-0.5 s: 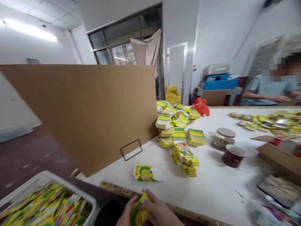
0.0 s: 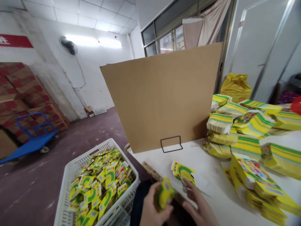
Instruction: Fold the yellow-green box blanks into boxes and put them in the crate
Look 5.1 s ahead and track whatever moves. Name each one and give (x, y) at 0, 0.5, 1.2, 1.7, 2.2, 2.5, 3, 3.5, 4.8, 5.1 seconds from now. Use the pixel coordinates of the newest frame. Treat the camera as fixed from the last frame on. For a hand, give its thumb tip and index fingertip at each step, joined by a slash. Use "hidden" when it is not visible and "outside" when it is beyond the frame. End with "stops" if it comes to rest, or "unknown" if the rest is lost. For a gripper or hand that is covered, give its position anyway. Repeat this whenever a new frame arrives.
yellow-green box blank: (185, 173) (184, 173) (184, 171) (168, 197) (169, 197) (176, 192) (190, 215) (179, 211) hidden hidden
left hand: (166, 203)/(160, 183) (134, 185)/(120, 179) (157, 193)/(150, 181) unknown
right hand: (185, 199)/(182, 182) (191, 179)/(192, 178) (192, 183)/(190, 177) (178, 219)/(179, 215) (172, 225)/(175, 209) (189, 203)/(185, 201) (188, 212)/(194, 184) outside/(169, 191) (192, 182)/(193, 176) (194, 182)/(192, 176)

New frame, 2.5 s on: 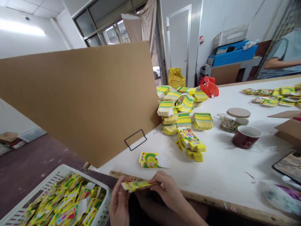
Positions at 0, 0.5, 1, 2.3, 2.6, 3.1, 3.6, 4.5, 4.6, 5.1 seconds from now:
yellow-green box blank: (139, 185) (150, 198) (144, 201) hidden hidden hidden hidden hidden hidden hidden
yellow-green box blank: (151, 160) (151, 160) (151, 160) (150, 159) (150, 160) (132, 189) (134, 191) (135, 186) (140, 180) (150, 202)
left hand: (120, 188)/(122, 180) (155, 206)/(146, 184) (155, 200)/(146, 186) (99, 206)/(104, 198) (113, 193)/(114, 187) (129, 187)/(135, 177) (131, 186)/(135, 176) (130, 196)/(129, 182) (122, 204)/(121, 180) (161, 206)/(148, 184)
right hand: (153, 186)/(150, 187) (150, 196)/(155, 167) (146, 214)/(135, 188) (157, 165)/(157, 159) (158, 165)/(157, 160) (149, 190)/(146, 185) (139, 207)/(145, 199) (148, 186)/(143, 186) (151, 181)/(144, 182) (156, 193)/(156, 166)

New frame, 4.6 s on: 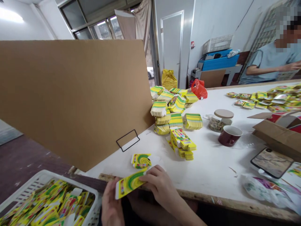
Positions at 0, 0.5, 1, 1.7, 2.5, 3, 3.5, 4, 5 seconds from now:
yellow-green box blank: (133, 182) (143, 204) (141, 205) (142, 202) hidden hidden hidden hidden hidden
yellow-green box blank: (143, 161) (143, 161) (143, 161) (143, 161) (144, 160) (126, 194) (124, 204) (137, 186) (145, 202)
left hand: (112, 209)/(111, 184) (154, 207)/(140, 186) unknown
right hand: (144, 182)/(137, 183) (149, 194)/(150, 166) (144, 208)/(130, 190) (147, 214)/(139, 186) (150, 166)/(150, 161) (142, 192)/(142, 187) outside/(135, 211) (147, 186)/(143, 186) (148, 207)/(141, 187)

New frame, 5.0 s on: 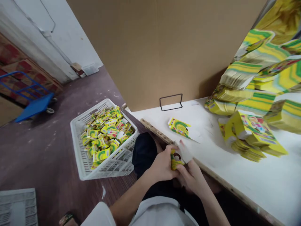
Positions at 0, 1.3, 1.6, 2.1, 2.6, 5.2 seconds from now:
yellow-green box blank: (181, 127) (182, 127) (181, 128) (172, 140) (166, 148) (183, 181)
left hand: (180, 171)/(177, 149) (133, 134)/(138, 132) (157, 139)/(158, 138) (165, 147)/(169, 140) (162, 145)/(170, 138) (190, 194)/(185, 166)
right hand: (177, 161)/(175, 145) (186, 135)/(191, 130) (186, 135)/(190, 133) (181, 144)/(183, 147) (173, 157)/(176, 158) (185, 173)/(174, 157)

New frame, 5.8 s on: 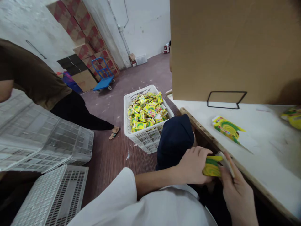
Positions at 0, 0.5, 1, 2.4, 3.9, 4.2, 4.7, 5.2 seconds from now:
yellow-green box blank: (214, 166) (211, 169) (162, 114) hidden hidden hidden hidden hidden
yellow-green box blank: (229, 129) (229, 129) (229, 129) (251, 118) (197, 144) (200, 145) (197, 149) (196, 149)
left hand: (214, 182)/(212, 155) (214, 187)/(210, 155) (166, 127)/(164, 117) (214, 189)/(214, 174) (201, 140)/(206, 148) (203, 139)/(206, 144) (200, 139)/(198, 147) (192, 138)/(195, 143)
right hand: (220, 167)/(224, 154) (217, 178)/(211, 170) (214, 170)/(220, 155) (247, 131)/(257, 131) (201, 158)/(204, 160) (202, 158)/(205, 160) (197, 159)/(199, 154) (200, 154)/(199, 151)

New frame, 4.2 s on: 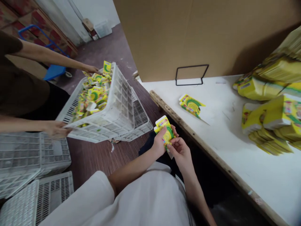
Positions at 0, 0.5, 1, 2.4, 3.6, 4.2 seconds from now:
yellow-green box blank: (166, 132) (165, 135) (162, 135) (164, 134) (163, 142) (169, 140)
left hand: (167, 126)/(173, 129) (166, 126)/(167, 132) (159, 126)/(164, 129) (166, 146)/(163, 126) (166, 151)/(166, 139) (169, 152)/(169, 132)
right hand: (168, 144)/(172, 144) (165, 145)/(167, 138) (168, 139)/(169, 135) (170, 137)/(184, 122) (164, 146)/(160, 134) (168, 145)/(164, 141)

